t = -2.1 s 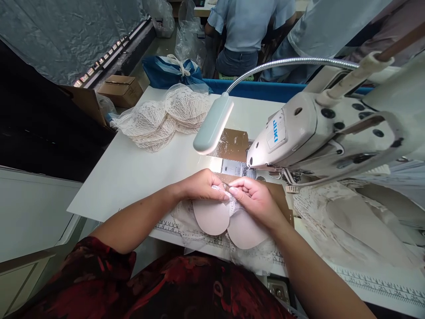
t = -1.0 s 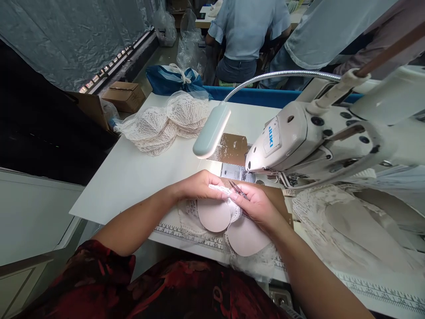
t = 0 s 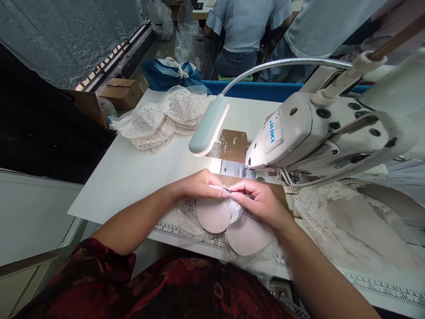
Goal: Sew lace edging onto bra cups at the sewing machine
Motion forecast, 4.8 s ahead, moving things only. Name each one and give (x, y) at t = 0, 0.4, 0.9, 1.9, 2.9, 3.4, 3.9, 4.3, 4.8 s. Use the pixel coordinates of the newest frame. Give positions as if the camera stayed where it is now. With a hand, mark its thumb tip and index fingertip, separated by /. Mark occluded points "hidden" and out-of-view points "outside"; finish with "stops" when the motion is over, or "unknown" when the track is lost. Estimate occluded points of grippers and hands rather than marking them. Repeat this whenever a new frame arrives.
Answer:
joined pair of lace bra cups: (229, 222) (228, 224) (228, 224) (229, 224) (226, 224) (223, 222) (222, 224) (216, 228) (172, 208)
black thread snips: (236, 192) (232, 192) (233, 192) (237, 193) (241, 187) (228, 189) (246, 189) (276, 241) (215, 187)
left hand: (231, 196)/(221, 201) (232, 200)/(213, 200) (231, 201)/(213, 201) (223, 200)/(222, 197) (226, 193)/(221, 193) (226, 192)/(225, 193) (218, 171)/(224, 180) (204, 156)/(212, 171) (169, 177)/(165, 178)
right hand: (231, 193)/(228, 192) (229, 193)/(225, 193) (229, 194)/(227, 195) (229, 197)/(232, 198) (231, 188)/(226, 183) (229, 192)/(226, 188) (234, 192)/(236, 188) (258, 241)/(265, 246) (205, 187)/(203, 183)

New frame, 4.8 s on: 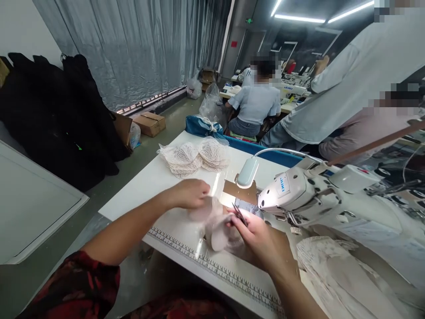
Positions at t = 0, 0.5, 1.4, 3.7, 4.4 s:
joined pair of lace bra cups: (214, 222) (200, 155) (201, 152) stops
black thread snips: (240, 215) hidden hidden hidden (325, 304)
lace bra cup: hidden hidden hidden outside (273, 285)
lace bra cup: hidden hidden hidden (312, 286) (197, 225)
left hand: (203, 199)/(201, 199) (194, 162)/(194, 150) outside (349, 312)/(343, 306) (218, 204)/(206, 212)
right hand: (234, 213)/(228, 211) (220, 169)/(214, 159) (280, 288)/(279, 260) unknown

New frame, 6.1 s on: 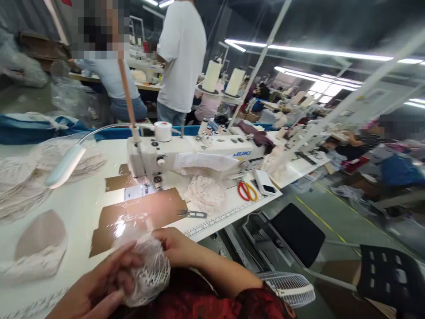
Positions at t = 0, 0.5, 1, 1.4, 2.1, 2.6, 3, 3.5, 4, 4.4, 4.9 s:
lace bra cup: (146, 270) (143, 255) (139, 251) (134, 245) (137, 232) (124, 263) (122, 261) (127, 259) (129, 257) (121, 241) (129, 210)
left hand: (125, 277)/(131, 237) (134, 254)/(142, 248) (136, 248)/(141, 244) (85, 243)/(119, 231) (93, 283)/(93, 273) (119, 253)/(117, 257) (121, 256)/(124, 249) (125, 245)/(124, 251) (130, 245)/(131, 246) (117, 219)/(116, 227) (150, 208)/(148, 213)
right hand: (147, 263)/(148, 256) (143, 255)/(140, 223) (144, 236)/(137, 236) (148, 221)/(148, 231) (137, 235)/(150, 237) (128, 262)/(124, 256) (125, 245)/(133, 250) (135, 232)/(138, 227) (131, 234)/(139, 239) (150, 216)/(150, 216) (154, 202)/(147, 207)

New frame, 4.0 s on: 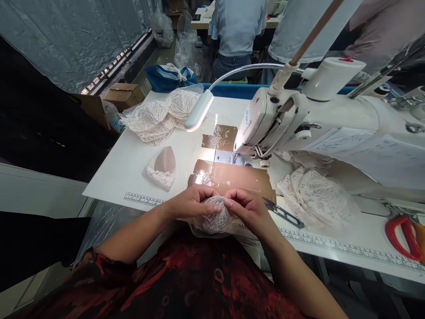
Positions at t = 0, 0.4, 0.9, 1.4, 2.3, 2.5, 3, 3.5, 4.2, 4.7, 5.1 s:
lace bra cup: (214, 215) (210, 197) (215, 171) (219, 181) (219, 164) (219, 164) (214, 163) (191, 175) (187, 173) (161, 173) (161, 174)
lace bra cup: (161, 168) (161, 168) (161, 168) (161, 168) (161, 168) (161, 168) (161, 168) (154, 167) (224, 202) (222, 205) (221, 208)
left hand: (223, 210)/(219, 209) (215, 179)/(209, 183) (235, 179)/(230, 182) (232, 173)/(234, 172) (230, 164)/(236, 160) (228, 164)/(234, 158) (221, 164)/(222, 156) (144, 169)/(145, 163) (201, 191)/(200, 183) (181, 190)/(177, 171) (203, 201)/(205, 202)
right hand: (223, 199)/(226, 206) (242, 190)/(238, 189) (243, 175)/(233, 177) (240, 179)/(231, 176) (242, 176)/(231, 169) (242, 176)/(230, 168) (236, 175)/(228, 171) unknown

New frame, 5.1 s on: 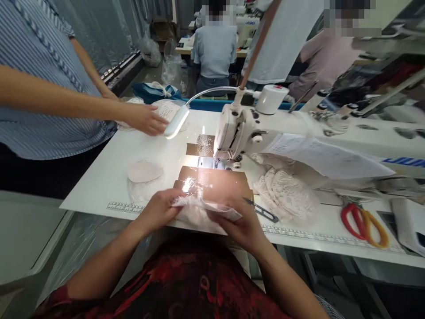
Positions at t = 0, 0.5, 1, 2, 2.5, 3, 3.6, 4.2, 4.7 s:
lace bra cup: (203, 210) (195, 225) (192, 201) (198, 217) (196, 211) (202, 207) (195, 224) (202, 218) (160, 169)
left hand: (185, 204)/(187, 206) (199, 216)/(203, 189) (191, 191)/(189, 197) (189, 219)/(189, 216) (184, 211)/(200, 203) (172, 217)/(175, 208) (194, 212)/(195, 211) (198, 203)/(195, 208) (160, 150)/(158, 158)
right hand: (213, 216)/(216, 217) (199, 220)/(198, 227) (204, 211)/(203, 186) (201, 210)/(209, 215) (203, 203)/(203, 205) (206, 203)/(210, 203) (197, 204)/(200, 211) (202, 198)/(202, 200) (228, 188)/(225, 185)

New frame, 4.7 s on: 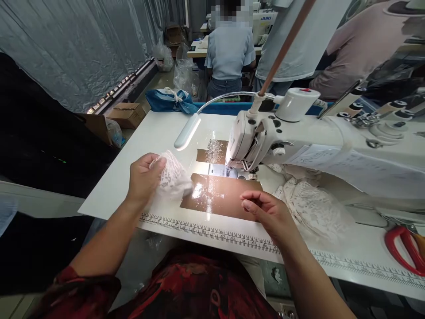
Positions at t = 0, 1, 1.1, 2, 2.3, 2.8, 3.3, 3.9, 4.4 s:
lace bra cup: (171, 177) (212, 181) (211, 178) (211, 170) (212, 184) (218, 206) (213, 197) (209, 184) (210, 186)
left hand: (171, 159)/(169, 166) (227, 187)/(232, 183) (226, 184)/(231, 180) (220, 176)/(225, 168) (214, 197)/(224, 197) (223, 198)/(229, 190) (218, 187)/(227, 177) (219, 185)/(216, 190) (215, 182)/(215, 187)
right hand: (243, 202)/(240, 197) (236, 192)/(226, 183) (236, 191)/(226, 183) (235, 192)/(225, 185) (235, 190)/(226, 184) (236, 192)/(227, 185) (236, 188)/(228, 182) (240, 190)/(230, 186) (234, 198)/(225, 196)

